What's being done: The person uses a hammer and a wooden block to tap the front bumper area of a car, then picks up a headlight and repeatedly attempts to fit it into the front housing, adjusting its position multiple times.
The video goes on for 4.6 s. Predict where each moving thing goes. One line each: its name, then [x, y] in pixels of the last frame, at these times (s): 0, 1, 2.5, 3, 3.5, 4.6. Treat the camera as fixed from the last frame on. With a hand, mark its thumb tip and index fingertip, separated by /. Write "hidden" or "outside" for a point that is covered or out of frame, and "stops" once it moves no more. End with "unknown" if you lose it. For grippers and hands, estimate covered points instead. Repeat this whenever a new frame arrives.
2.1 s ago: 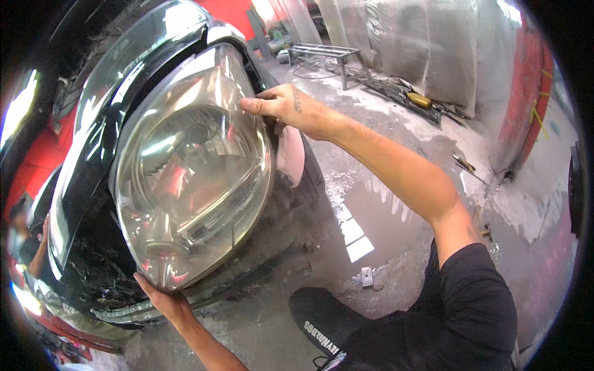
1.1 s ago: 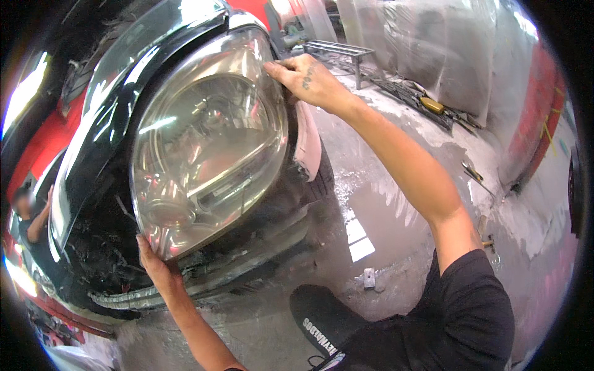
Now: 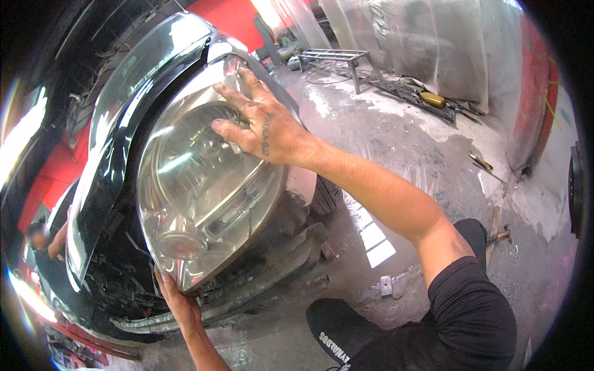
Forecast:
car headlight assembly: [209, 176] [204, 174] [145, 196] [156, 191] [194, 168] [196, 169]
left hand: [160, 272]/[161, 258] [148, 277]/[151, 269] [110, 240]/[119, 248] [115, 236]/[121, 241] [120, 237]/[135, 242] [126, 239]/[142, 246]
right hand: [217, 132]/[223, 87] [215, 80]/[212, 63] [265, 134]/[247, 111] [271, 139]/[259, 109] [246, 106]/[236, 70] [233, 114]/[227, 77]

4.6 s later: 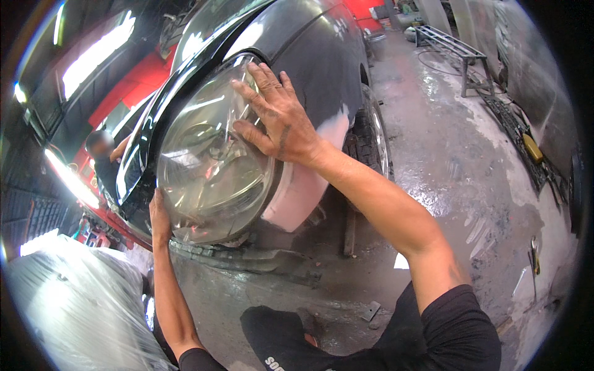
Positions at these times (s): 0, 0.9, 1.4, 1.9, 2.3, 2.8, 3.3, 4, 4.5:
car headlight assembly: [215, 156] [217, 156] [218, 174] [219, 178] [217, 176] [213, 159] [211, 153] [209, 149] [210, 140]
left hand: [156, 190]/[171, 193] [153, 184]/[165, 183] [151, 183]/[170, 187] [148, 183]/[161, 184] [146, 183]/[161, 185] [150, 187]/[162, 187] [150, 184]/[163, 183] [145, 182]/[159, 181] [141, 180]/[154, 172]
right hand: [236, 127]/[235, 83] [241, 126]/[238, 79] [246, 117]/[236, 76] [241, 121]/[235, 77] [239, 131]/[230, 91] [226, 168]/[215, 125] [229, 170]/[219, 126] [230, 182]/[211, 142] [210, 211]/[200, 170]

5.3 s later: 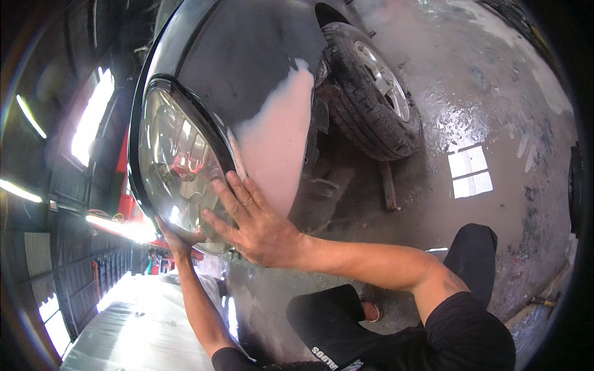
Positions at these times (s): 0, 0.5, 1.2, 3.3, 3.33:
car headlight assembly: [182, 162] [184, 165] [207, 168] [212, 162] [213, 161]
left hand: [165, 221]/[162, 205] [177, 219]/[164, 208] [162, 214]/[180, 207] [188, 242]/[197, 232] [189, 242]/[197, 231]
right hand: [231, 236]/[209, 212] [229, 230]/[209, 204] [182, 195]/[156, 160] [287, 129]/[243, 129] [289, 128]/[243, 127]

